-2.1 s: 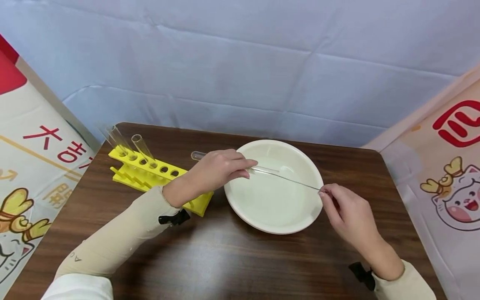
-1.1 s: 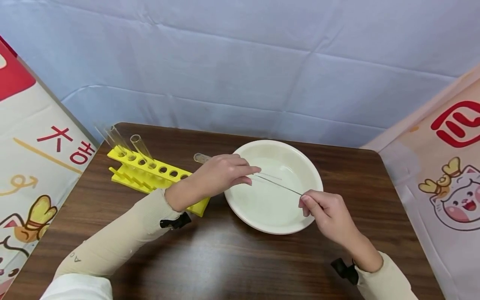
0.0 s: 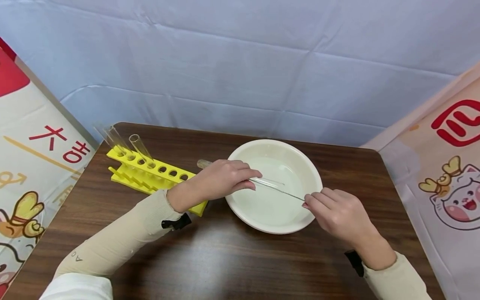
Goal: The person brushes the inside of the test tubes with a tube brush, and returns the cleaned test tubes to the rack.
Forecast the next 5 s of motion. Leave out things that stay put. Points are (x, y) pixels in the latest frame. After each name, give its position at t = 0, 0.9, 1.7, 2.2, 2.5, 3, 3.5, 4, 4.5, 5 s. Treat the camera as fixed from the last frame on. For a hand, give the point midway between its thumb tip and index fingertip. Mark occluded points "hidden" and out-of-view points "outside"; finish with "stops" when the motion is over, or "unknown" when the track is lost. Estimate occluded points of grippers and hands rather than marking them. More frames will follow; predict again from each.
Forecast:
wire tube brush: (260, 182) (266, 180) (279, 182) (295, 185) (302, 185) (308, 186) (308, 186) (312, 186) (319, 188) (324, 187)
clear glass test tube: (241, 175) (243, 174) (236, 171) (235, 170) (232, 169) (229, 169) (228, 170) (225, 169) (226, 170) (223, 168)
left hand: (263, 183) (265, 183) (258, 179) (256, 178) (254, 176) (251, 174) (249, 175) (246, 174) stops
right hand: (311, 200) (329, 199) (342, 201) (354, 203) (361, 203) (372, 206) (369, 201) (372, 197) (384, 197) (390, 204)

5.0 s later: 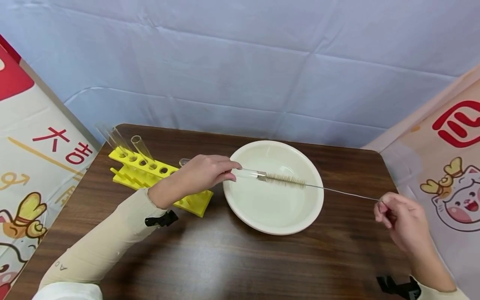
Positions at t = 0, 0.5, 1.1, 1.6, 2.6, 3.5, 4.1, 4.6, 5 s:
wire tube brush: (324, 188) (337, 188) (322, 198) (310, 199) (303, 201) stops
clear glass test tube: (223, 169) (219, 165) (201, 147) (184, 134) (83, 109) (102, 133) (114, 138) (126, 144) (132, 152)
left hand: (244, 174) (241, 168) (222, 142) (196, 128) (100, 101) (103, 118) (121, 127) (132, 132) (133, 139)
right hand: (390, 205) (395, 207) (370, 206) (359, 211) (350, 215) stops

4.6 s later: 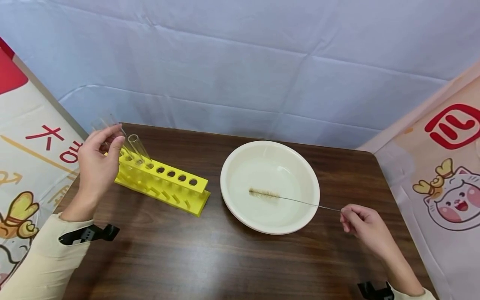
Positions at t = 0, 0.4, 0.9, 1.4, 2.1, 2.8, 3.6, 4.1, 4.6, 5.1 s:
wire tube brush: (300, 201) (299, 201) (299, 201) (297, 201) (293, 202) (291, 202) (291, 199) (294, 196) (296, 189) (295, 191)
clear glass test tube: (123, 143) (129, 151) (131, 151) stops
clear glass test tube: (121, 147) (121, 147) (121, 147) (121, 147) (121, 147) (121, 147) (121, 148) (115, 145) (96, 133) (77, 123)
left hand: (129, 131) (130, 138) (132, 145) (134, 149) (135, 153) (116, 144) (125, 142) (116, 135) (99, 123) (78, 115)
right hand: (346, 213) (345, 213) (345, 214) (344, 214) (338, 219) (334, 220) (335, 216) (340, 213) stops

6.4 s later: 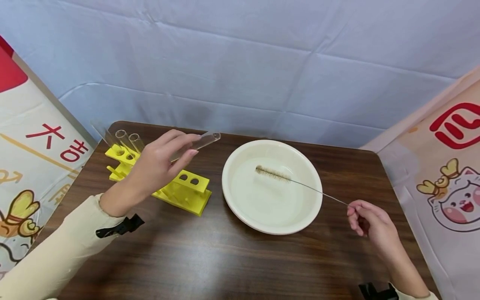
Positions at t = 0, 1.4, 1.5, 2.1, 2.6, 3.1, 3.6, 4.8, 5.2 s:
wire tube brush: (306, 186) (317, 181) (318, 181) (317, 186) (318, 190) (317, 192) (320, 192) (317, 192) (308, 194)
clear glass test tube: (182, 152) (217, 163) (217, 164) (219, 167) (220, 168) (220, 168) (220, 169) (225, 172) (224, 171)
left hand: (205, 145) (240, 164) (241, 165) (242, 170) (242, 170) (241, 169) (244, 172) (248, 177) (248, 175)
right hand: (357, 208) (378, 208) (377, 209) (375, 206) (375, 203) (373, 204) (384, 199) (381, 196) (369, 210)

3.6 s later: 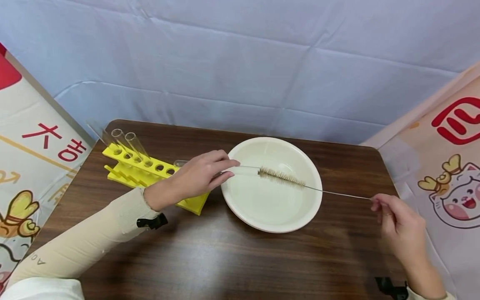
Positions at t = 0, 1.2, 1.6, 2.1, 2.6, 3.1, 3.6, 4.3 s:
wire tube brush: (319, 190) (316, 190) (307, 192) (297, 186) (284, 181) (287, 182) (293, 184) (280, 179)
clear glass test tube: (217, 167) (223, 171) (222, 170) (222, 169) (223, 169) (226, 169) stops
left hand: (242, 170) (246, 176) (246, 174) (246, 173) (248, 173) (250, 173) (253, 174) (254, 175)
right hand: (384, 198) (381, 194) (369, 208) (354, 205) (339, 201) (343, 193) (352, 201) (333, 204)

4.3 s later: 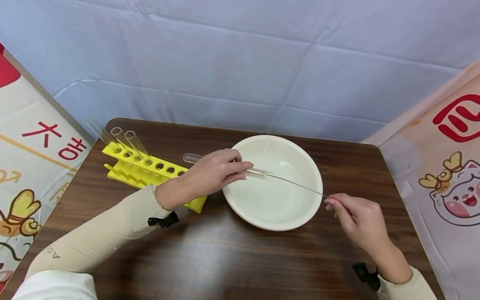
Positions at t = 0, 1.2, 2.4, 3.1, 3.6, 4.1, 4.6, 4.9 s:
wire tube brush: (280, 178) (263, 180) (259, 184) (263, 183) (264, 185) (274, 186) (279, 185) (284, 186)
clear glass test tube: (227, 167) (236, 173) (242, 175) (243, 177) (243, 178) (244, 178) (239, 173) (236, 170)
left hand: (254, 173) (261, 180) (267, 185) (266, 184) (265, 186) (266, 185) (261, 182) (259, 180)
right hand: (333, 202) (313, 194) (312, 208) (315, 192) (317, 208) (331, 207) (339, 204) (345, 204)

